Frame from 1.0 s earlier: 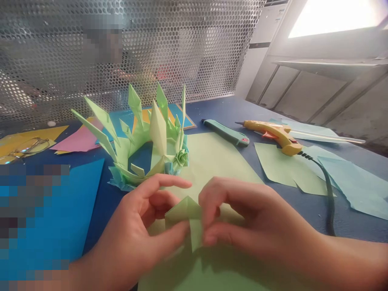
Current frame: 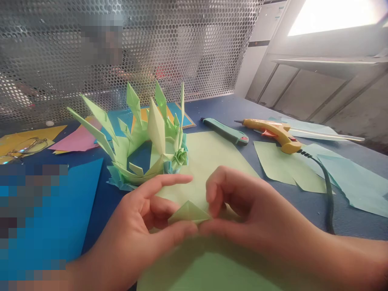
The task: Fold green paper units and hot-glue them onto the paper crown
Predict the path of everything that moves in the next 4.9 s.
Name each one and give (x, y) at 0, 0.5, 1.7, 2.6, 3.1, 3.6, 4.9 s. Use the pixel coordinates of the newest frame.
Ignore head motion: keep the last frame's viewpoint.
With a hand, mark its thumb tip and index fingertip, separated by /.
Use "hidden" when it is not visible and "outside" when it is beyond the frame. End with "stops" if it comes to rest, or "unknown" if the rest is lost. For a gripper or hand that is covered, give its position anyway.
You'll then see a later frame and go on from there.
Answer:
small folded green paper unit: (190, 214) (187, 215) (200, 217) (197, 218) (198, 211) (203, 220) (200, 209)
left hand: (207, 239)/(191, 180) (202, 224)/(188, 178) (187, 207)/(201, 201) (201, 223)/(195, 200) (181, 205)/(197, 196) (197, 204)/(196, 197) (211, 233)/(193, 212)
right hand: (196, 234)/(213, 209) (193, 238)/(200, 218) (190, 213)/(230, 231) (197, 209)/(226, 241) (197, 200)/(226, 230) (199, 216)/(224, 234) (195, 220)/(200, 219)

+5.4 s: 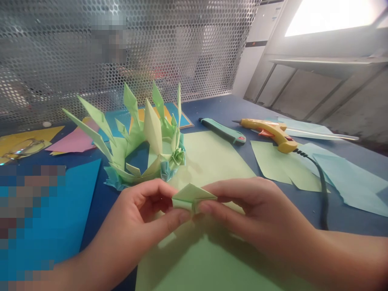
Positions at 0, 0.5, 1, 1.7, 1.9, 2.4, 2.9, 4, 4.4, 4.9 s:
small folded green paper unit: (193, 199) (192, 198) (193, 202) (191, 205) (192, 209) (194, 206) (187, 207) (188, 204) (187, 205) (187, 213)
left hand: (198, 212)/(187, 207) (193, 206)/(186, 220) (194, 217)/(192, 223) (192, 212)/(180, 237) (193, 219)/(178, 243) (199, 224)/(189, 235) (199, 213)/(200, 215) (184, 212)/(189, 194) (187, 213)/(194, 203) (184, 215)/(198, 213)
right hand: (193, 202)/(188, 215) (190, 213)/(176, 212) (192, 208)/(176, 206) (187, 221)/(189, 228) (189, 213)/(203, 230) (188, 220)/(193, 213) (196, 222)/(207, 221) (194, 208)/(199, 216) (193, 210)/(196, 204) (187, 221)/(187, 217)

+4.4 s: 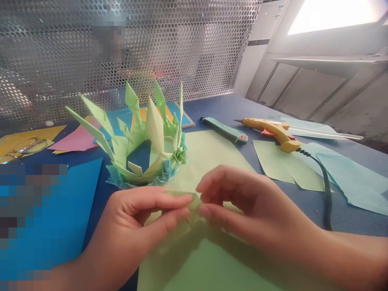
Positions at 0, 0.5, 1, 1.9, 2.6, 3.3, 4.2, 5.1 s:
small folded green paper unit: (189, 204) (189, 211) (191, 216) (193, 213) (184, 203) (183, 214) (182, 205) (185, 211)
left hand: (189, 212)/(196, 201) (186, 214)/(200, 211) (190, 214)/(201, 210) (195, 219)/(185, 210) (186, 190)/(188, 173) (188, 195)/(200, 195) (203, 217)/(196, 179) (201, 218)/(211, 187)
right hand: (195, 209)/(197, 203) (189, 219)/(188, 216) (190, 230)/(194, 212) (190, 240)/(201, 201) (205, 207)/(200, 219) (198, 219)/(196, 243) (198, 210)/(201, 212) (203, 212)/(200, 226)

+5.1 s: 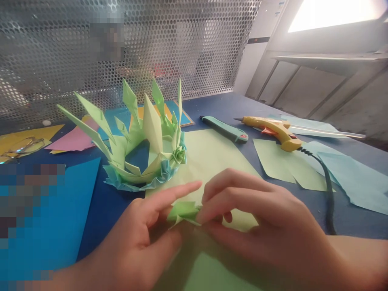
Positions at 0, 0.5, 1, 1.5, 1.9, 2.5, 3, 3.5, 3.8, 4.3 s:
small folded green paper unit: (184, 213) (191, 211) (196, 217) (188, 215) (197, 215) (201, 225) (203, 223) (193, 216) (188, 219) (185, 219)
left hand: (201, 221)/(211, 188) (199, 219)/(203, 249) (212, 227)/(219, 267) (203, 228)/(209, 261) (208, 229)/(192, 255) (201, 228)/(191, 247) (212, 265)/(202, 206) (199, 215)/(196, 182) (189, 208)/(185, 199) (196, 222)/(205, 199)

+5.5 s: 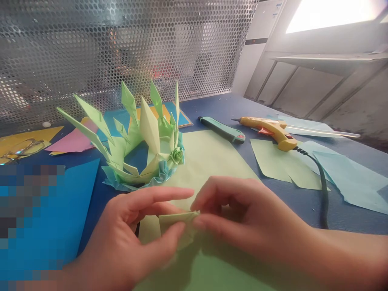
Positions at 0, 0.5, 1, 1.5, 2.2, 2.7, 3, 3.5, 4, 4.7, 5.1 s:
small folded green paper unit: (181, 223) (186, 208) (180, 202) (179, 203) (181, 206) (179, 205) (178, 204) (179, 207) (178, 202) stops
left hand: (192, 216)/(195, 195) (192, 213)/(189, 186) (188, 195)/(173, 199) (185, 190)/(169, 199) (188, 199)/(173, 207) (184, 193)/(176, 185) (186, 203)/(175, 181) (205, 218)/(187, 181) (198, 226)/(190, 190) (197, 223)/(191, 210) (204, 216)/(202, 207)
right hand: (189, 217)/(197, 219) (193, 222)/(198, 206) (199, 209)/(199, 215) (195, 208)/(189, 205) (201, 208)/(194, 217) (196, 216)/(192, 228) (194, 219)/(189, 230) (191, 220)/(209, 220) (193, 207)/(203, 219) (204, 205)/(188, 191) (208, 205)/(205, 211)

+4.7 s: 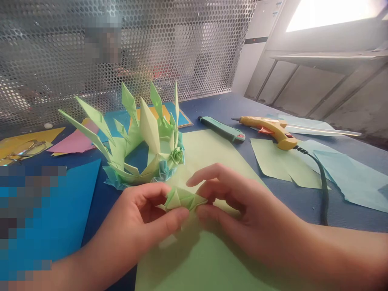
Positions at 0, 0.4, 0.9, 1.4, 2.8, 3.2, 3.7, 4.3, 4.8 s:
small folded green paper unit: (184, 200) (181, 202) (186, 199) (188, 203) (191, 216) (194, 223) (193, 226) (192, 228) (189, 228)
left hand: (197, 222)/(191, 209) (204, 214)/(202, 206) (209, 229)/(210, 193) (195, 212)/(202, 222) (190, 223)/(192, 242) (188, 228)/(196, 221) (186, 228)/(193, 234) (184, 210)/(171, 216) (213, 278)/(196, 225)
right hand: (204, 204)/(188, 190) (208, 204)/(205, 210) (197, 206)/(199, 204) (197, 203)/(197, 201) (194, 217)/(190, 215) (212, 215)/(197, 229) (206, 221)/(198, 232) (195, 269)/(192, 240) (192, 258)/(197, 240)

